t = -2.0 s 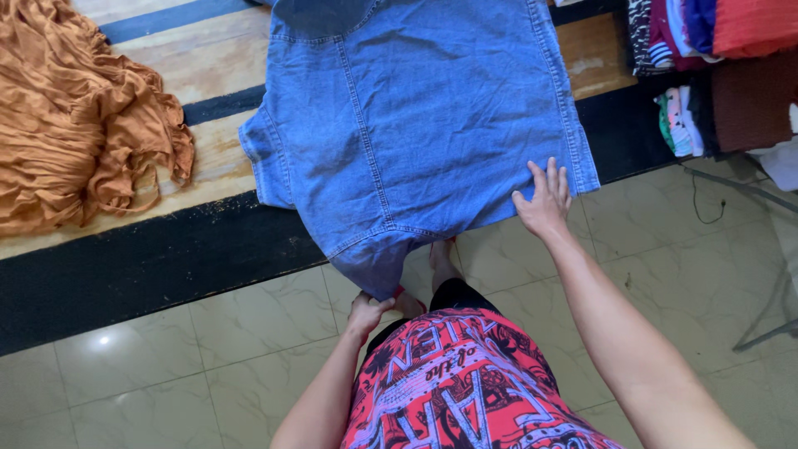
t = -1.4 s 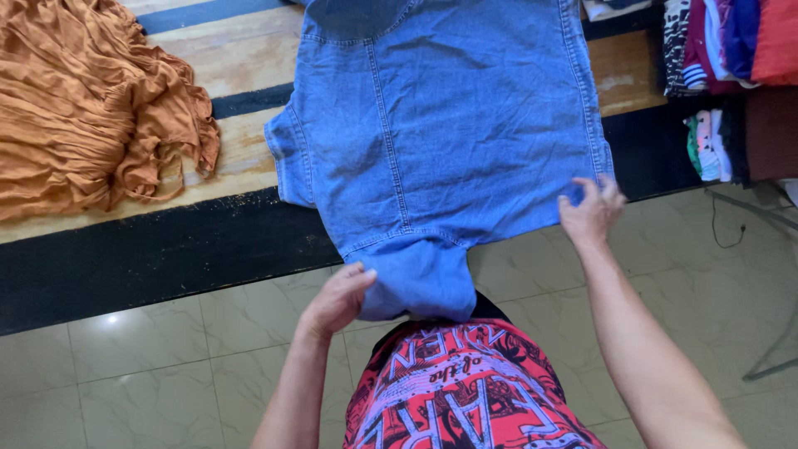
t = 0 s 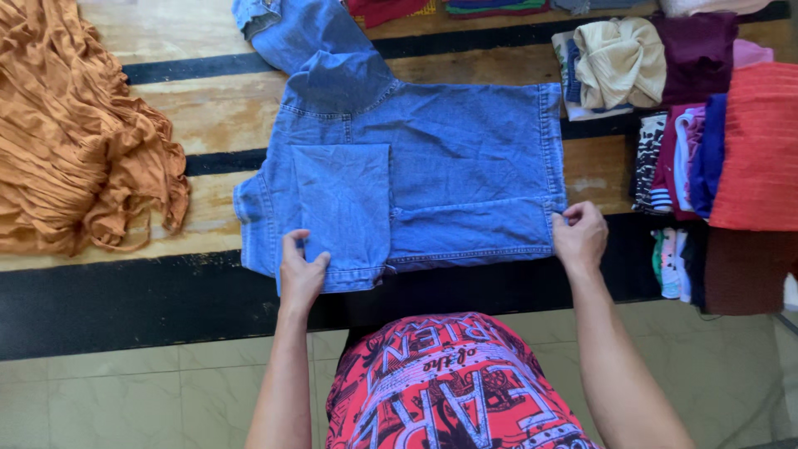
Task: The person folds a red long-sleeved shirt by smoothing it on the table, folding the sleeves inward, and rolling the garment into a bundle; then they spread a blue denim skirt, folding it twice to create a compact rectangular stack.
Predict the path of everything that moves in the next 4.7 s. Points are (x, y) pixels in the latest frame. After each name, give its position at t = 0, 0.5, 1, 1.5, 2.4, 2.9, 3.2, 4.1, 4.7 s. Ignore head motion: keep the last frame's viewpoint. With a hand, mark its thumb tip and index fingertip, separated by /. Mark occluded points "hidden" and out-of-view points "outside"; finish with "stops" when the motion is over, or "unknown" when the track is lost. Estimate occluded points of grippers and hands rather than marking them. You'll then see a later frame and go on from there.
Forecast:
blue denim long-sleeved shirt: (405, 177) (445, 180) (447, 176) (444, 177) (446, 182) (445, 178) (456, 186) (449, 176) (453, 179)
left hand: (328, 253)/(307, 234) (377, 228)/(384, 214) (365, 259)/(368, 240) (348, 177)/(350, 160) (356, 194)/(341, 181) (353, 197)/(338, 169) (354, 158)/(350, 128) (343, 253)/(351, 239) (364, 207)/(334, 179)
right hand: (557, 216)/(569, 217) (426, 246)/(438, 222) (417, 258)/(420, 236) (408, 262)/(417, 242) (408, 190)/(400, 169) (425, 201)/(444, 170) (430, 156)/(441, 128) (446, 240)/(430, 223) (430, 212)/(448, 181)

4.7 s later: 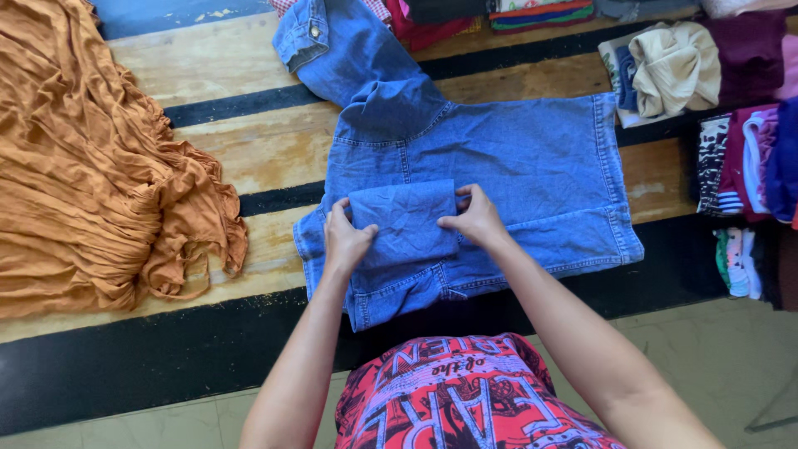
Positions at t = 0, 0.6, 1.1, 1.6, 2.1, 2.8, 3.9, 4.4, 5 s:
blue denim long-sleeved shirt: (464, 193) (462, 194) (464, 189) (462, 189) (453, 192) (456, 194) (432, 228) (415, 221) (401, 224)
left hand: (376, 225)/(344, 198) (365, 209)/(357, 214) (367, 209)/(336, 183) (364, 246)/(370, 225) (368, 261)/(373, 249) (421, 272)/(411, 236) (311, 294)/(308, 268) (313, 147)/(305, 130) (322, 108)/(315, 112)
right hand: (441, 227)/(458, 195) (439, 195)/(445, 198) (442, 204)/(465, 169) (454, 225)/(451, 212) (464, 255)/(452, 250) (432, 271)/(424, 234) (405, 295)/(402, 266) (542, 174)/(543, 173) (515, 150)/(518, 140)

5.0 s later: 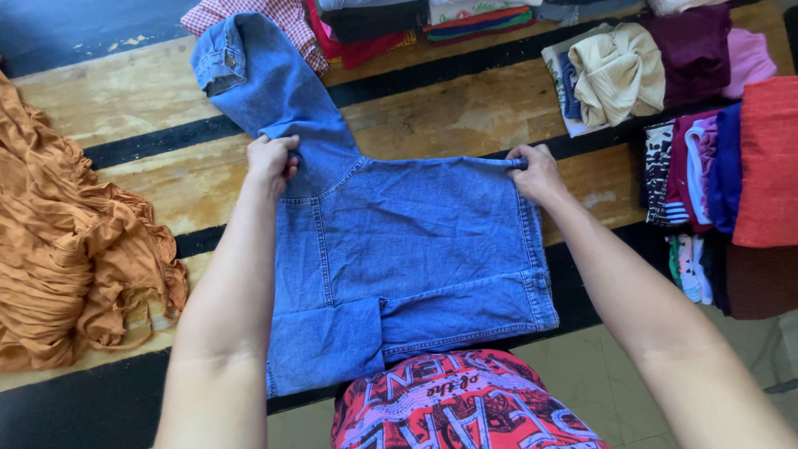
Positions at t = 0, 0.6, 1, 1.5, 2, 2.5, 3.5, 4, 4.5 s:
blue denim long-sleeved shirt: (393, 256) (396, 288) (398, 294) (417, 274) (435, 262) (440, 267) (438, 273) (441, 281) (435, 265)
left hand: (299, 137)/(291, 140) (316, 316)/(308, 291) (318, 325)/(308, 309) (307, 234)/(296, 210) (295, 156)/(291, 149) (431, 440)/(428, 420) (324, 265)/(324, 241) (355, 348)/(381, 318) (372, 348)/(364, 326)
right hand: (509, 171)/(511, 159) (547, 270)/(544, 258) (552, 280)/(546, 265) (442, 312)/(422, 274) (461, 285)/(439, 240) (464, 276)/(433, 239) outside/(446, 448) (471, 431)/(455, 420) (423, 269)/(423, 244)

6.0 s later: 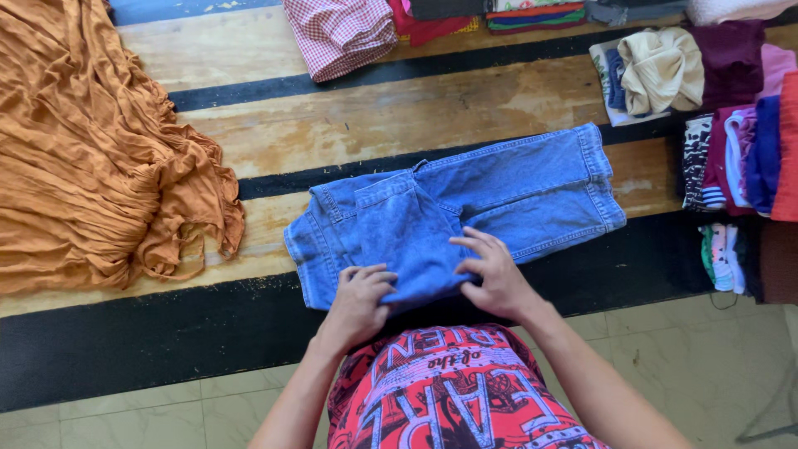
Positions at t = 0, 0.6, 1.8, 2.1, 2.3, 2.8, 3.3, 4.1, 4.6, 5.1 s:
blue denim long-sleeved shirt: (451, 222) (446, 218) (449, 218) (446, 218) (444, 214) (443, 210) (435, 215) (464, 213) stops
left hand: (382, 308)/(392, 297) (370, 260)/(352, 242) (350, 200)/(335, 187) (352, 200)/(341, 189) (356, 199)/(346, 183) (389, 211)/(377, 178) (358, 187)/(357, 159) (343, 198)/(345, 172) (374, 201)/(363, 185) (386, 205)/(373, 197)
right hand: (467, 278)/(462, 270) (434, 225)/(443, 218) (428, 185)/(440, 180) (428, 195)/(446, 204) (423, 192)/(433, 168) (394, 214)/(388, 176) (382, 210)/(386, 166) (400, 191)/(397, 183) (445, 189)/(461, 161) (446, 202)/(449, 193)

